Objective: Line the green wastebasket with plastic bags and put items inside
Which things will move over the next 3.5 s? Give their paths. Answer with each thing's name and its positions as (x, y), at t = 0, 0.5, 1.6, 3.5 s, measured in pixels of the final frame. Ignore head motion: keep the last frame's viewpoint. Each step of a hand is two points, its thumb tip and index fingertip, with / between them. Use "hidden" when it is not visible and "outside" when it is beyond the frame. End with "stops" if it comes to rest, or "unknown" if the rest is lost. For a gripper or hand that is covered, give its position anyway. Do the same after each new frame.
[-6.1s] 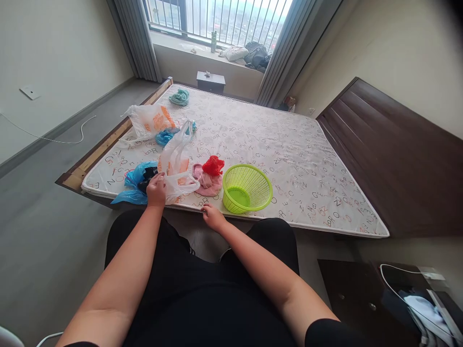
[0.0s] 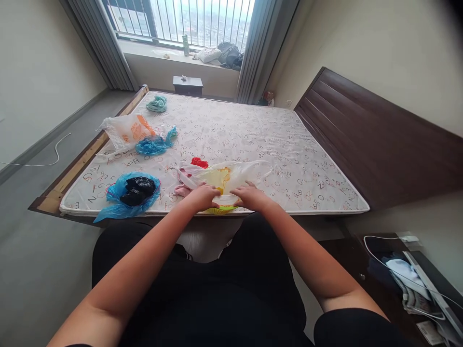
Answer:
green plastic wastebasket: (223, 191) (223, 191) (223, 191) (214, 217)
white plastic bag with orange print: (225, 179) (227, 188) (224, 193) (216, 215)
left hand: (218, 205)/(220, 199) (212, 209)/(212, 211) (206, 200)/(201, 189) unknown
right hand: (236, 203)/(230, 194) (243, 205)/(244, 208) (241, 185)/(243, 183) (238, 196)/(232, 183)

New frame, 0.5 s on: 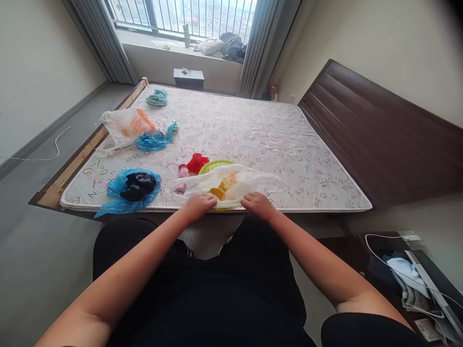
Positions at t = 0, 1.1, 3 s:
green plastic wastebasket: (221, 183) (221, 183) (214, 216)
white plastic bag with orange print: (228, 185) (224, 190) (217, 212)
left hand: (213, 206)/(213, 208) (206, 197)/(201, 186) unknown
right hand: (244, 202)/(245, 206) (242, 182)/(245, 180) (239, 193)/(233, 180)

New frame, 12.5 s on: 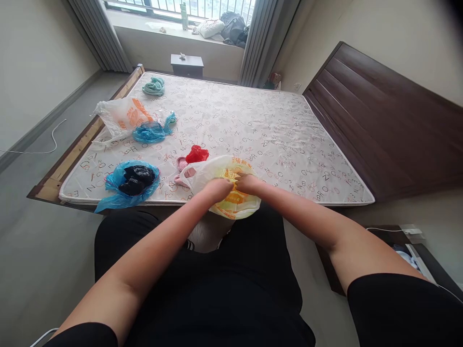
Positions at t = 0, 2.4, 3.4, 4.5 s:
green plastic wastebasket: (234, 189) (218, 192) (217, 196) (218, 187)
white plastic bag with orange print: (226, 185) (218, 192) (217, 196) (218, 186)
left hand: (231, 190)/(232, 193) (186, 178)/(195, 175) (195, 190)/(195, 184) (225, 207)/(213, 209)
right hand: (239, 189)/(237, 191) (251, 174)/(240, 174) (230, 177)/(232, 171) (235, 196)/(239, 185)

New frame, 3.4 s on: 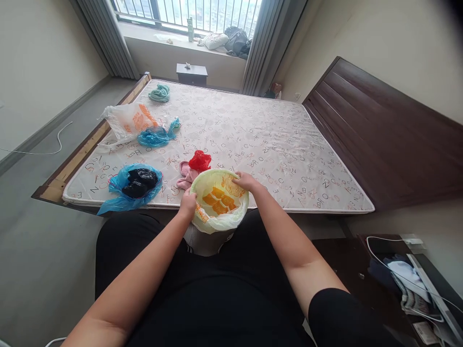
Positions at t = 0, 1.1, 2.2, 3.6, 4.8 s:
white plastic bag with orange print: (219, 200) (220, 191) (225, 204) stops
left hand: (198, 194)/(198, 188) (227, 212)/(215, 213) (202, 204)/(201, 189) (205, 201)/(207, 192) (207, 195)/(205, 188)
right hand: (232, 182)/(234, 176) (237, 200)/(241, 190) unknown

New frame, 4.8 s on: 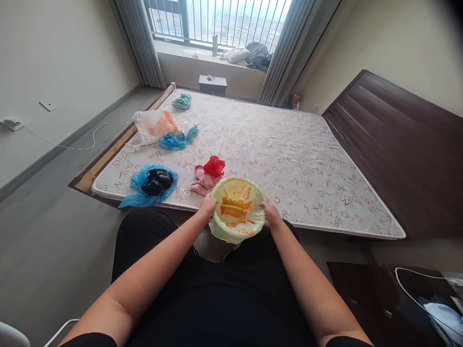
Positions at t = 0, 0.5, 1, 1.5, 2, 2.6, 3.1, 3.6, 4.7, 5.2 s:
green plastic wastebasket: (238, 209) (245, 204) (243, 205) (241, 196) stops
white plastic bag with orange print: (237, 209) (243, 204) (241, 205) (240, 196) stops
red plastic bag: (214, 166) (214, 166) (206, 169) (197, 173) (217, 203) (219, 205) (210, 208) (213, 225) (233, 191) hidden
right hand: (259, 204)/(260, 197) (265, 205)/(266, 199) (263, 206)/(264, 199) (263, 187)/(268, 181) (208, 212)/(214, 187) (230, 197)/(230, 196) (214, 212)/(206, 205) (210, 234)/(204, 211) (232, 187)/(233, 185) unknown

